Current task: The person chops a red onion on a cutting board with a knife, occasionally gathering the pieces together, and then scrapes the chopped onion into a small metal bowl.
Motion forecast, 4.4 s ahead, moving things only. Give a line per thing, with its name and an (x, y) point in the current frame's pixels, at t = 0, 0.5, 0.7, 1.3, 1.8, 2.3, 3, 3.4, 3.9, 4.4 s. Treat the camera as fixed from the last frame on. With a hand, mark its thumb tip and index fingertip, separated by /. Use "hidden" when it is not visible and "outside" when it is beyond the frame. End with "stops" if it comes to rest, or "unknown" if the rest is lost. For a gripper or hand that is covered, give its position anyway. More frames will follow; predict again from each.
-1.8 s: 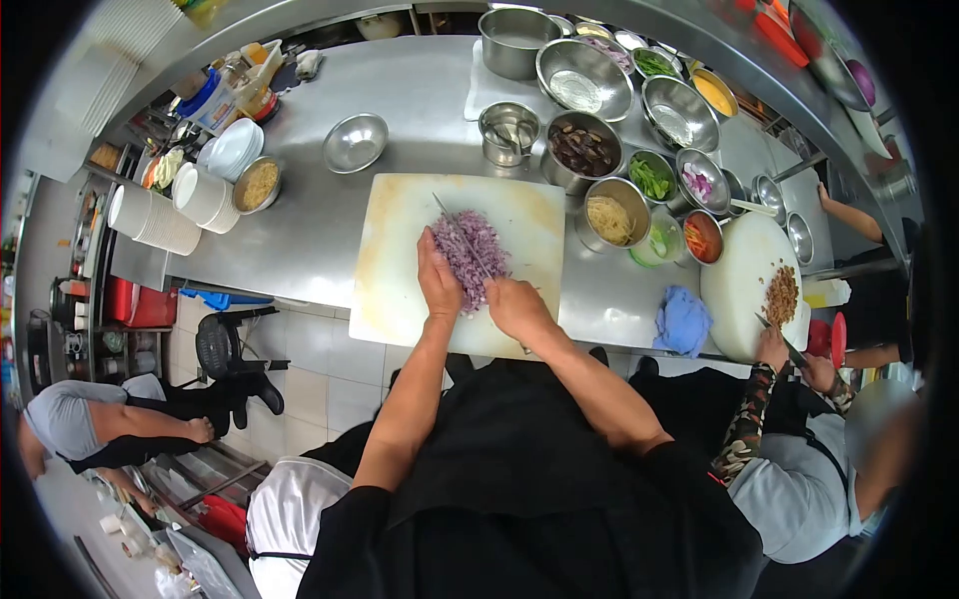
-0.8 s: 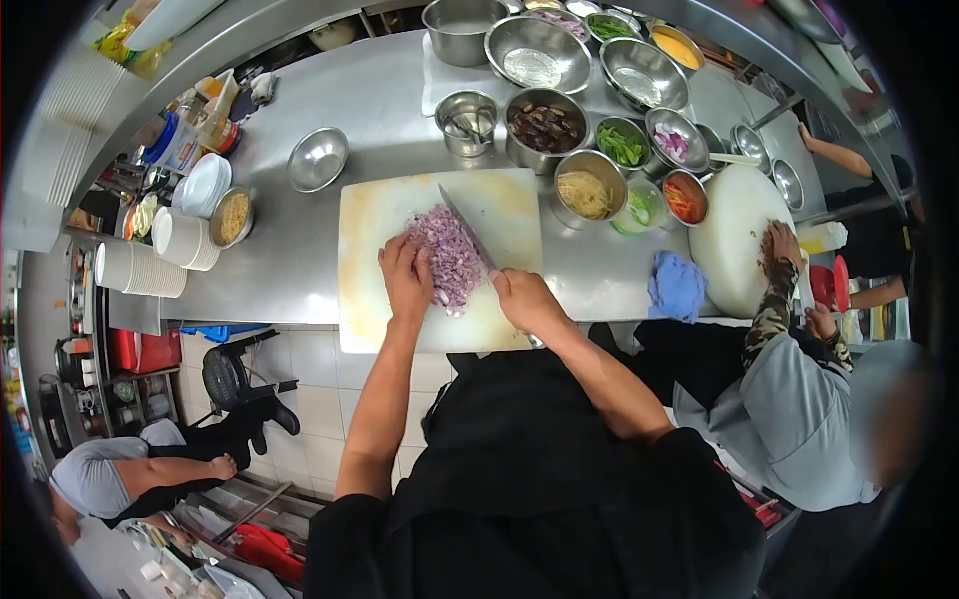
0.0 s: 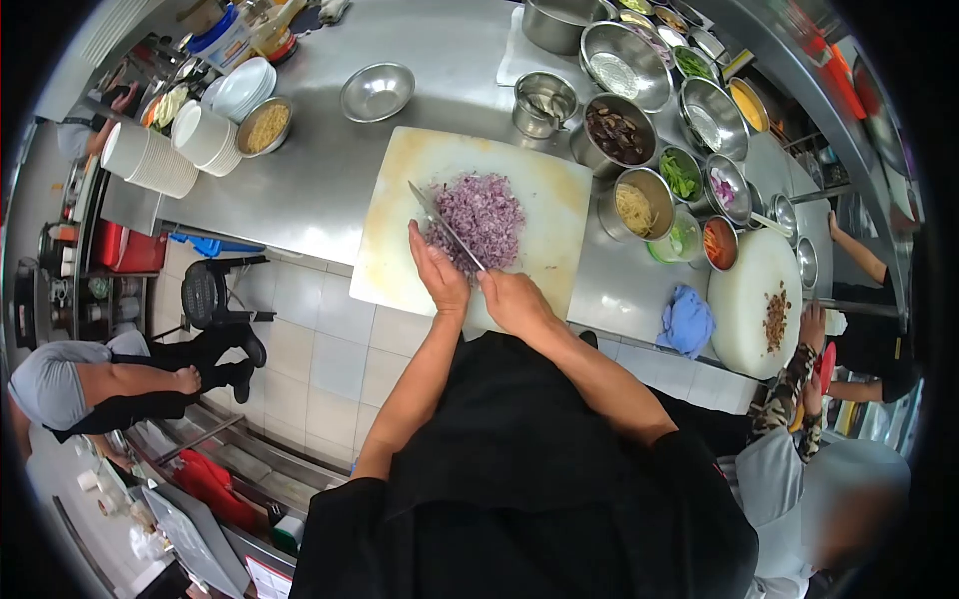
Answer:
steel chef's knife: (456, 240) (460, 237) (463, 229) (505, 203) (487, 219) (464, 224) (501, 210) (506, 230) (467, 229) (525, 205)
pile of chopped red onion: (477, 220) (476, 221) (476, 222) (482, 230) (481, 234) (474, 227) (478, 234) (485, 246) (472, 232) (473, 233)
left hand: (430, 243)/(412, 221) (431, 243)/(412, 221) (430, 243)/(414, 221) (443, 204)/(424, 184) (463, 205)/(464, 197) (433, 215)/(425, 192) (454, 195)/(447, 176) (470, 214)/(474, 204) (436, 221)/(427, 199) (524, 300)/(528, 279)
right hand: (483, 272)/(490, 285) (487, 263)/(497, 279) (485, 257)/(492, 274) (529, 238)/(529, 257) (508, 250)/(512, 266) (482, 253)/(488, 270) (521, 242)/(519, 266) (526, 257)/(524, 274) (482, 259)/(489, 275) (550, 231)/(550, 256)

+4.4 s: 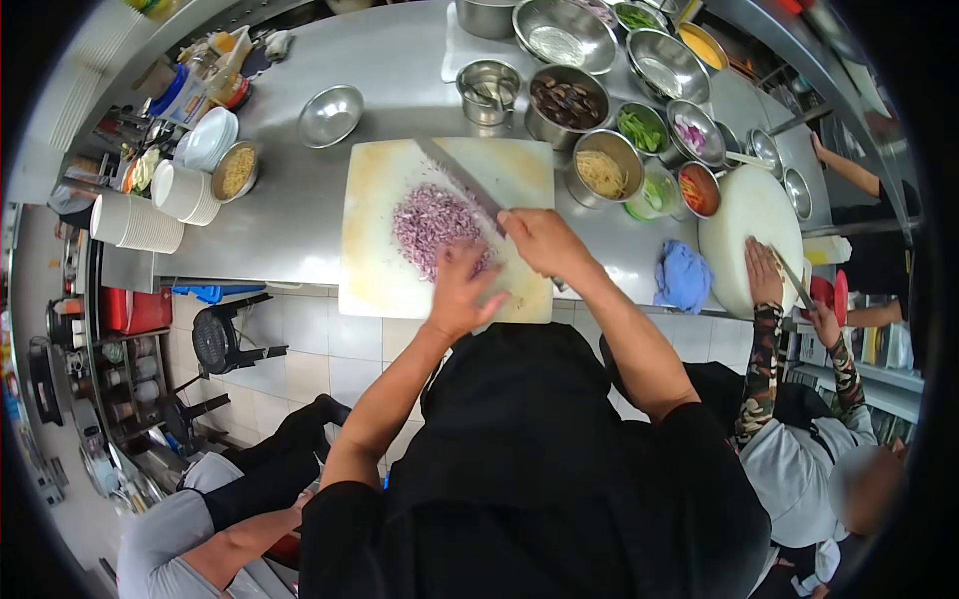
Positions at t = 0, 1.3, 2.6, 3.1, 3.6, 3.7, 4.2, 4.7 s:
steel chef's knife: (477, 192) (449, 195) (435, 204) (450, 197) (466, 196) (469, 197) (432, 211) (404, 225)
pile of chopped red onion: (437, 229) (455, 240) (437, 229) (438, 233) (437, 229) (443, 223) (435, 217) (434, 221)
left hand: (500, 285)/(500, 263) (428, 193)/(433, 184) (391, 229)/(379, 210) (397, 226)/(387, 208) (469, 258)/(438, 213) (459, 228)/(436, 194) (394, 223)/(382, 204) (379, 229)/(359, 210)
right hand: (505, 211)/(514, 236) (476, 218)/(489, 231) (450, 233)/(462, 250) (468, 220)/(479, 238) (488, 222)/(495, 250) (490, 221)/(499, 246) (449, 233)/(461, 251) (425, 248)/(437, 261)

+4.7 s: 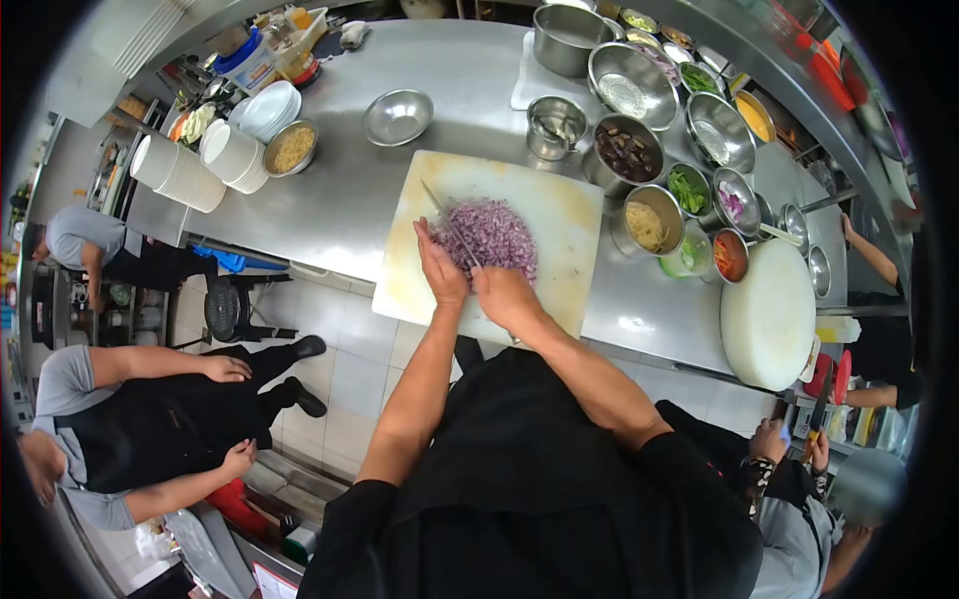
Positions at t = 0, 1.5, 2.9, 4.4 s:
steel chef's knife: (458, 240) (504, 237) (486, 226) (462, 238)
left hand: (433, 238)/(415, 215) (475, 215)/(484, 199) (452, 232)/(447, 213) (440, 244)/(430, 220)
right hand: (475, 265)/(482, 280) (510, 282)/(510, 289) (502, 257)/(504, 272) (482, 269)/(490, 287)

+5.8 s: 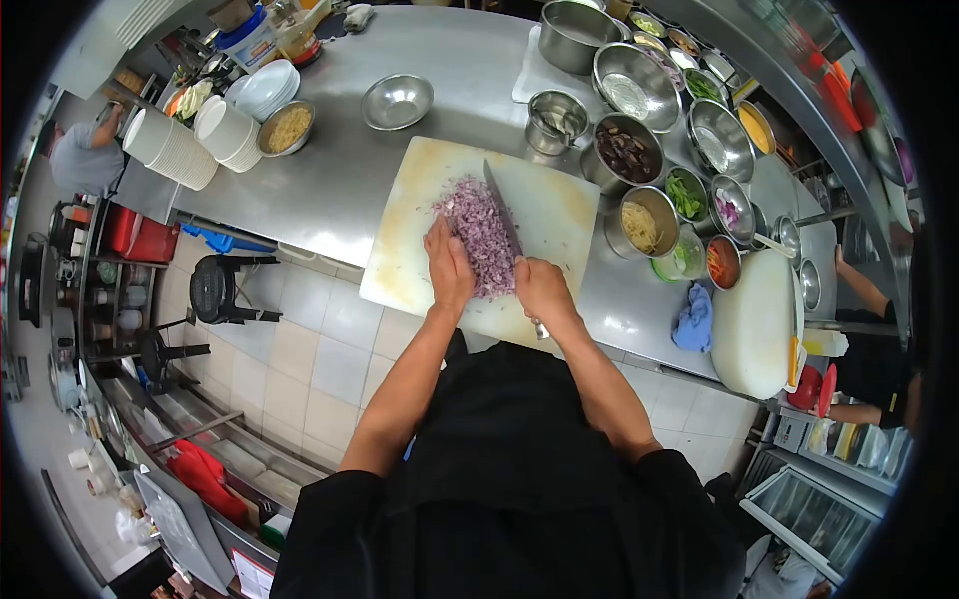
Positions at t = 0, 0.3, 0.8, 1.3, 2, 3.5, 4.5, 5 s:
steel chef's knife: (506, 225) (487, 230) (497, 222) (494, 216) (508, 227) (543, 208) (471, 221) (479, 222)
left hand: (461, 237)/(450, 214) (437, 215)/(420, 195) (452, 226)/(451, 207) (475, 252)/(447, 217) (468, 218)/(461, 204) (486, 185)/(486, 176) (442, 221)/(434, 201) (437, 224)/(423, 201)
right hand: (521, 254)/(521, 272) (502, 259)/(503, 278) (509, 256)/(509, 274) (512, 253)/(514, 268) (517, 264)/(517, 278) (552, 232)/(554, 246) (490, 262)/(495, 276) (495, 248)/(498, 273)

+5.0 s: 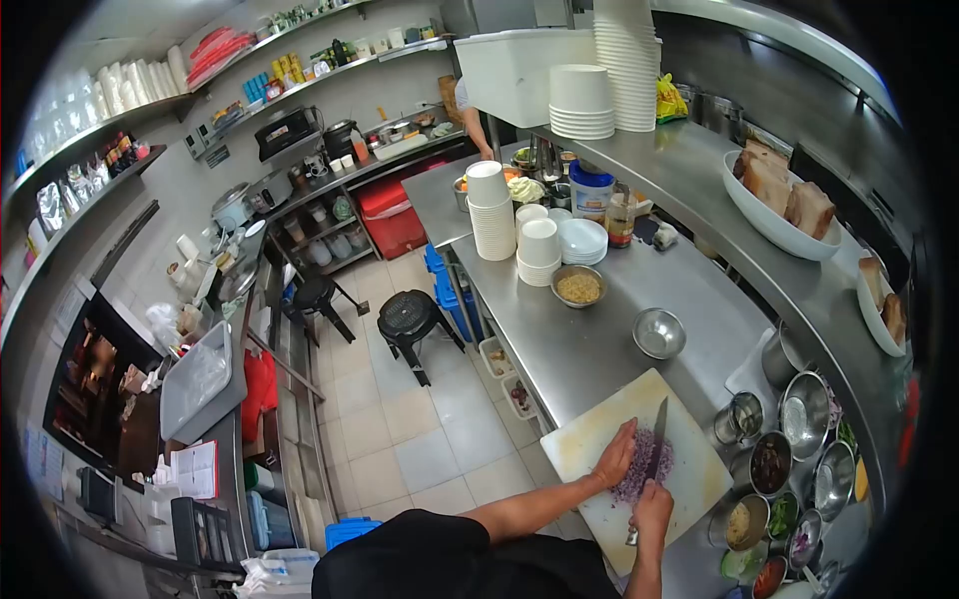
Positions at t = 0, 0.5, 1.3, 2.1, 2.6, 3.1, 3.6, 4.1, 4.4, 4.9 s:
steel chef's knife: (656, 455) (668, 457) (680, 464) (637, 471) (689, 480) (681, 493) (653, 497) (654, 494) (662, 489) (676, 486)
left hand: (631, 438)/(632, 416) (631, 440)/(633, 421) (662, 437)/(666, 431) (624, 454)/(625, 434) (654, 462)/(649, 440) (650, 470)/(640, 444) (619, 476)/(612, 455) (619, 475)/(609, 454) (622, 474)/(611, 454) (632, 460)/(622, 445)
right hand: (652, 478)/(639, 496) (661, 479)/(654, 488) (672, 489)/(660, 503) (632, 497)/(628, 509) (687, 507)/(681, 524) (686, 523)/(681, 537) (663, 521)/(656, 532) (659, 520)/(653, 532) (669, 515)/(664, 530) (680, 514)/(674, 534)

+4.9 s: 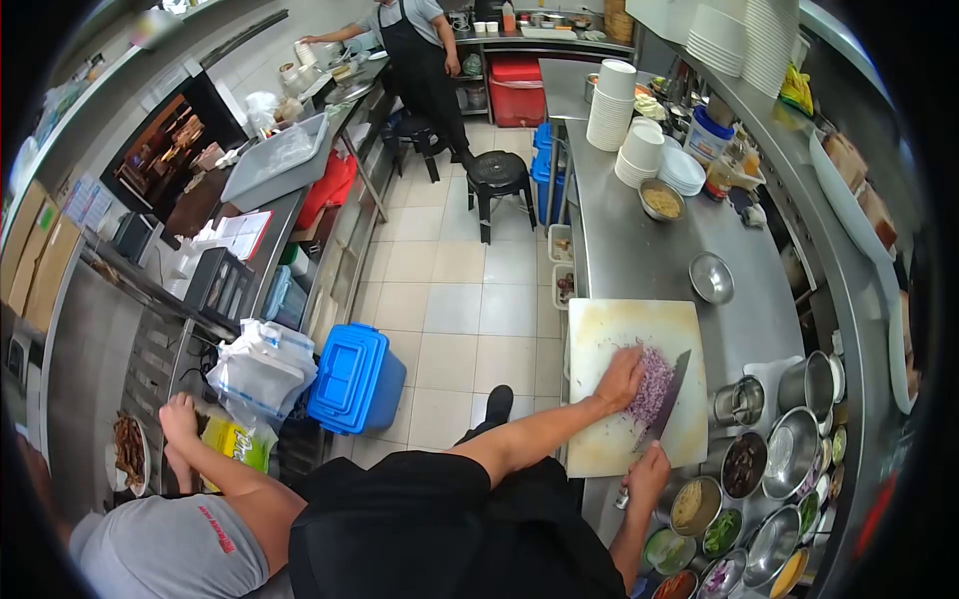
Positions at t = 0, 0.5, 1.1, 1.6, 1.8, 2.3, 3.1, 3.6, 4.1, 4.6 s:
steel chef's knife: (665, 407) (640, 399) (634, 394) (659, 410) (648, 403) (633, 391) (649, 369) (661, 389) (638, 385) (688, 415)
left hand: (639, 363)/(637, 344) (628, 366)/(626, 343) (622, 365)/(619, 341) (645, 370)/(650, 360) (626, 364)/(630, 350) (622, 359)/(623, 340) (623, 360)/(624, 341) (644, 347)/(651, 349) (629, 355)/(632, 336) (646, 412)/(658, 388)
right hand: (654, 440)/(638, 458) (638, 429)/(622, 448) (637, 420)/(625, 444) (655, 438)/(639, 458) (643, 431)/(628, 449) (629, 417)/(618, 429) (647, 390)/(632, 410) (655, 412)/(641, 425) (633, 409)/(623, 424) (693, 432)/(674, 448)

